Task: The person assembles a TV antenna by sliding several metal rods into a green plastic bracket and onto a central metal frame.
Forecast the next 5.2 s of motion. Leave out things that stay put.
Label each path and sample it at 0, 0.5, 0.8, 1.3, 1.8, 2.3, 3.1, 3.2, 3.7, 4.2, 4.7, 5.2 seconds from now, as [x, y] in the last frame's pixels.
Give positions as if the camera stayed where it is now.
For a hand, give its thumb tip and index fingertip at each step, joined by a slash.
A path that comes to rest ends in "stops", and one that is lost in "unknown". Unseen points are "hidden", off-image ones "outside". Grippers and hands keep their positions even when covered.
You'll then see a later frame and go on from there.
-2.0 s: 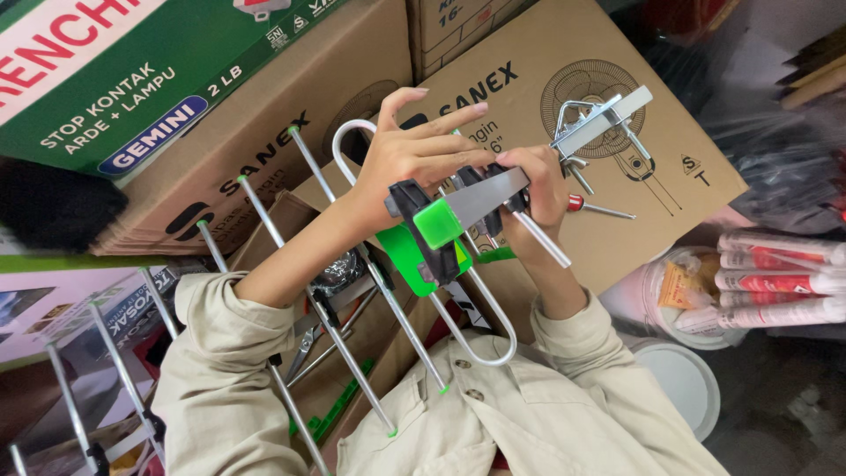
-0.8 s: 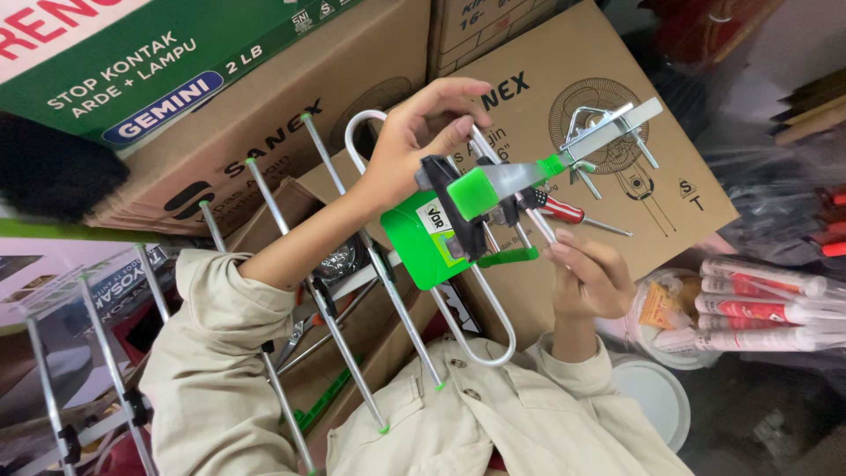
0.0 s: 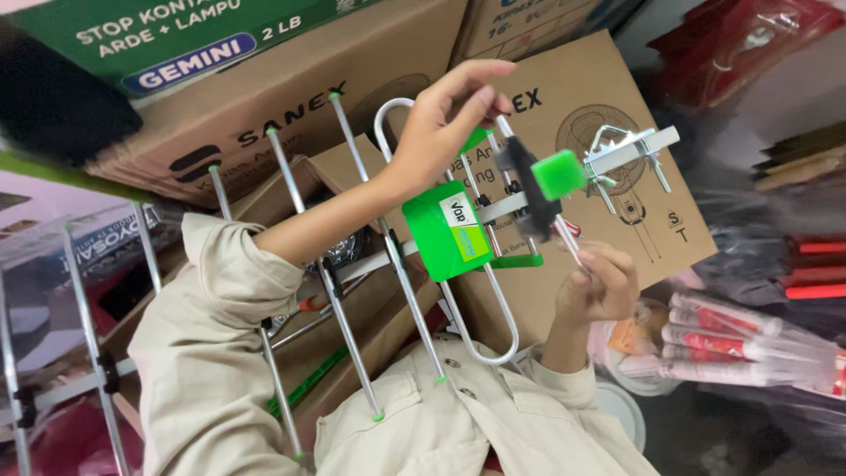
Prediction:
TV antenna with green plastic fittings: [443, 231] [445, 235] [450, 240] [428, 260] [420, 257] [438, 260] [447, 261] [447, 262] [454, 262] [447, 257] [433, 273] [446, 273]
silver metal rod: [542, 196] [546, 199] [546, 211] [520, 222] [507, 230] hidden hidden hidden hidden [540, 238] [526, 244] [545, 244]
silver metal rod: hidden hidden hidden hidden hidden hidden hidden hidden hidden [425, 330] [530, 344] [602, 320]
left hand: [490, 94]/[509, 70] [503, 114]/[515, 86] [499, 116]/[519, 88] [453, 191]/[468, 152] [361, 333]/[371, 290] [352, 350]/[368, 316] [362, 351]/[379, 321] [362, 353]/[376, 322] [362, 352]/[379, 320] [362, 364]/[370, 313] [397, 319]/[402, 270] [483, 196]/[507, 136]
right hand: [580, 278]/[597, 257] [588, 277]/[595, 254] [642, 310]/[657, 284] [516, 316]/[534, 293] [454, 328]/[449, 326] [397, 310]/[384, 300] [373, 315]/[361, 305] [380, 315]/[368, 305] [404, 321]/[398, 311] [429, 342]/[428, 321] [532, 361]/[525, 336] [602, 341]/[606, 301]

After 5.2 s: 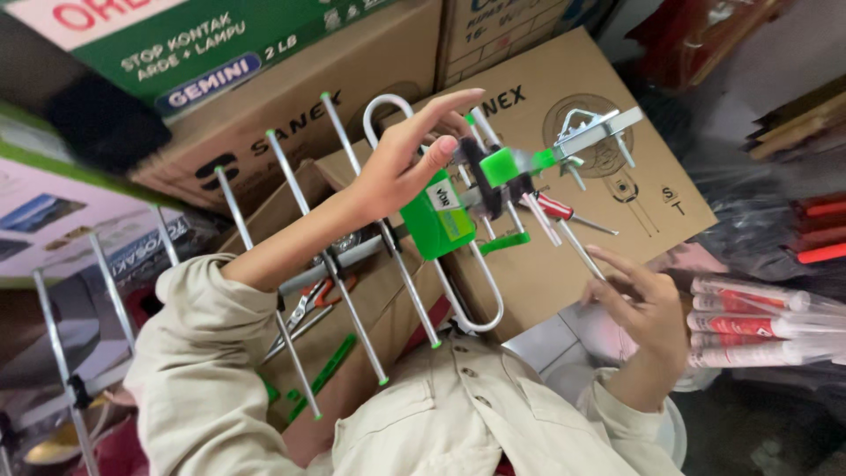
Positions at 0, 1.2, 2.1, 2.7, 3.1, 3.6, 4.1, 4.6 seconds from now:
TV antenna with green plastic fittings: [436, 218] [443, 198] [439, 201] [446, 195] stops
silver metal rod: [518, 181] [525, 154] [521, 156] [529, 156] stops
silver metal rod: [592, 267] [579, 259] [532, 220] [498, 160] [499, 161] [502, 158] [501, 164] [507, 165]
left hand: [459, 143]/[475, 93] [471, 141]/[510, 107] [471, 135]/[498, 123] [480, 145]/[500, 130] [481, 144]/[500, 127] [484, 133]/[514, 124] [486, 140]/[514, 128] [488, 139]/[516, 133]
right hand: [595, 286]/[593, 249] [619, 322]/[576, 280] [512, 224]/[526, 202] [499, 191]/[560, 115] [483, 200]/[529, 105] [481, 192]/[531, 114] [485, 188]/[530, 115] [497, 172]/[533, 106]

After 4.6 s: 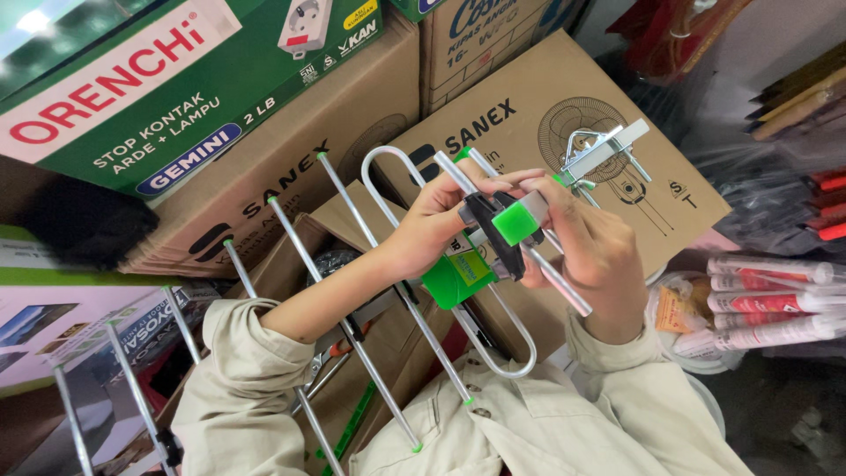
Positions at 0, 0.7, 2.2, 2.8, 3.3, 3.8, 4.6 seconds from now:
silver metal rod: [513, 234] [517, 234] [600, 319] [591, 327] [584, 336] [596, 351] [619, 349]
left hand: [489, 207]/[518, 194] [487, 210]/[515, 186] [485, 214]/[498, 192] [487, 207]/[484, 193] [484, 199]/[481, 197] [488, 217]/[498, 199] [490, 220]/[499, 196]
right hand: [503, 245]/[534, 176] [504, 248]/[535, 175] [685, 423]/[684, 374] [611, 391]/[646, 410] [587, 396]/[619, 398] [613, 405]/[623, 403] [626, 385]/[648, 381]

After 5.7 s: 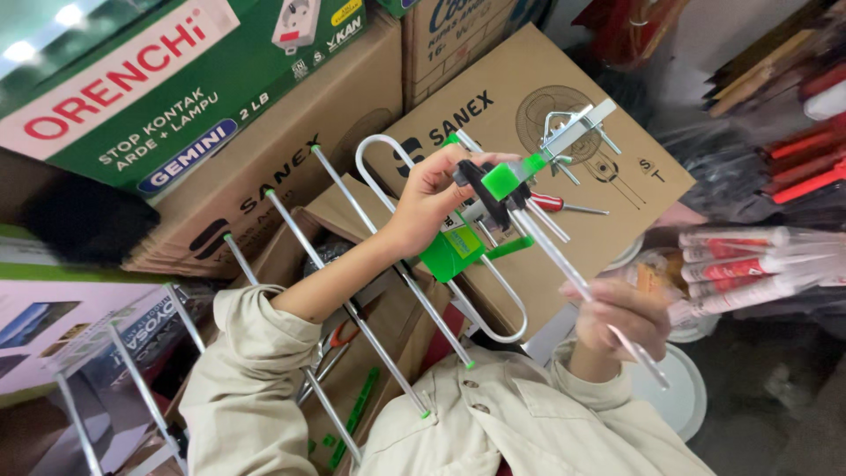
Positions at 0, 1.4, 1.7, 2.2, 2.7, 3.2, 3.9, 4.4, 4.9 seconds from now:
TV antenna with green plastic fittings: [451, 250] [455, 266] [453, 265] [450, 264] [453, 266] stops
silver metal rod: [520, 193] [534, 219] [531, 219] [526, 214] [524, 213] [519, 201] stops
silver metal rod: [591, 299] [600, 292] [584, 295] [590, 289] [573, 279] [577, 279] [579, 277] [575, 283] [572, 279]
left hand: [481, 184]/[477, 184] [483, 190]/[481, 188] [484, 188]/[481, 189] [481, 190]/[481, 183] [484, 193]/[479, 187] [486, 195]/[479, 189] [489, 201]/[479, 193] stops
right hand: [608, 341]/[605, 306] [670, 336]/[669, 320] [599, 331]/[619, 316] [622, 320]/[619, 331] [602, 279]/[605, 288] [582, 296]/[601, 295] [576, 285]/[601, 283] [576, 302]/[595, 288] [585, 305]/[595, 297]

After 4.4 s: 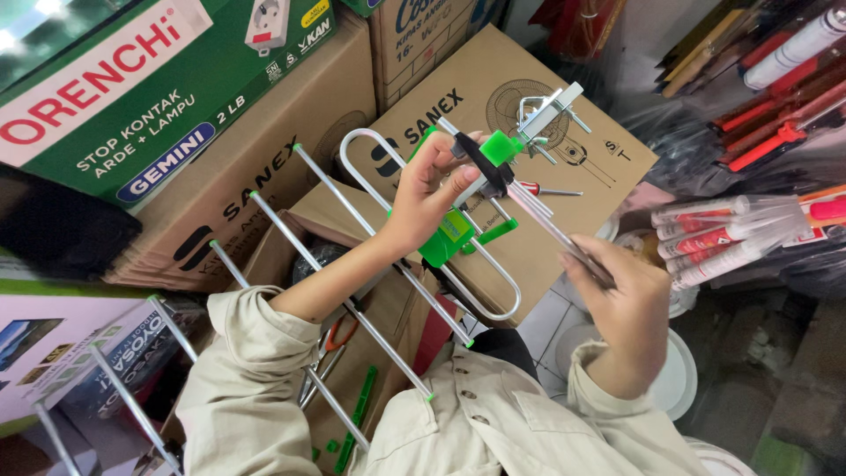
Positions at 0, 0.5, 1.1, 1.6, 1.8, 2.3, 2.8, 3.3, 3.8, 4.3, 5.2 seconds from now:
silver metal rod: [559, 237] [556, 233] [551, 233] [566, 244] [560, 243] [560, 236] [558, 255] [532, 196] [512, 195] [488, 180] [479, 171]
left hand: [474, 172]/[467, 162] [474, 173]/[463, 158] [482, 185]/[461, 152] [486, 194]/[464, 162] [487, 192]/[457, 165] [487, 188]/[457, 163] [470, 168]/[460, 161] [475, 180]/[467, 154] [472, 181]/[468, 152] [463, 170]/[469, 152] [452, 153]/[480, 142]
right hand: [562, 255]/[578, 238] [571, 255]/[580, 248] [568, 253]/[572, 250] [568, 253]/[587, 244] [563, 254]/[579, 243] [557, 249]/[575, 230] [565, 268]/[577, 248] [531, 210]/[546, 195] [518, 209]/[532, 191] [494, 202]/[518, 196] [490, 193]/[514, 129]

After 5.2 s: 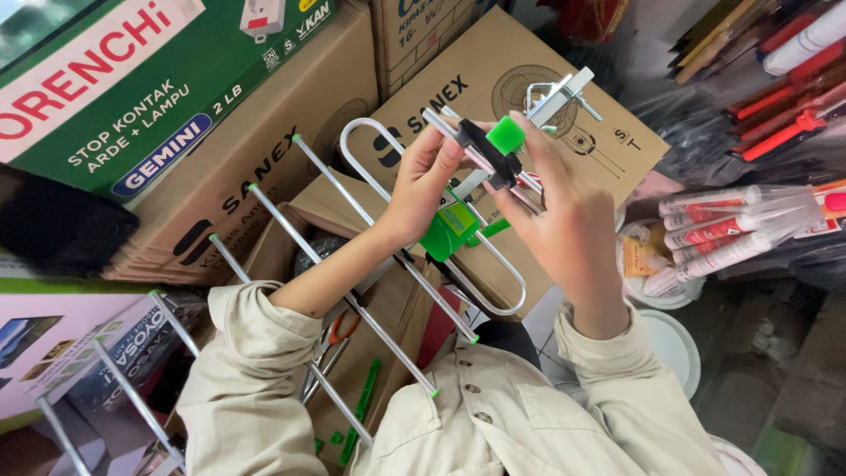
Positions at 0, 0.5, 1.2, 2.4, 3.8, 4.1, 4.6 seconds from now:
TV antenna with green plastic fittings: [449, 231] [448, 230] [448, 229] [445, 229] [440, 223] stops
left hand: [454, 141]/[483, 129] [454, 138]/[487, 130] [451, 142]/[475, 135] [451, 136]/[480, 140] [447, 135]/[482, 77] [447, 128]/[482, 80] [451, 121]/[491, 90]
right hand: [494, 182]/[519, 114] [491, 176]/[514, 124] [494, 173]/[504, 123] [499, 182]/[516, 139] [461, 145]/[488, 121] [471, 143]/[479, 118] [472, 148]/[487, 118]

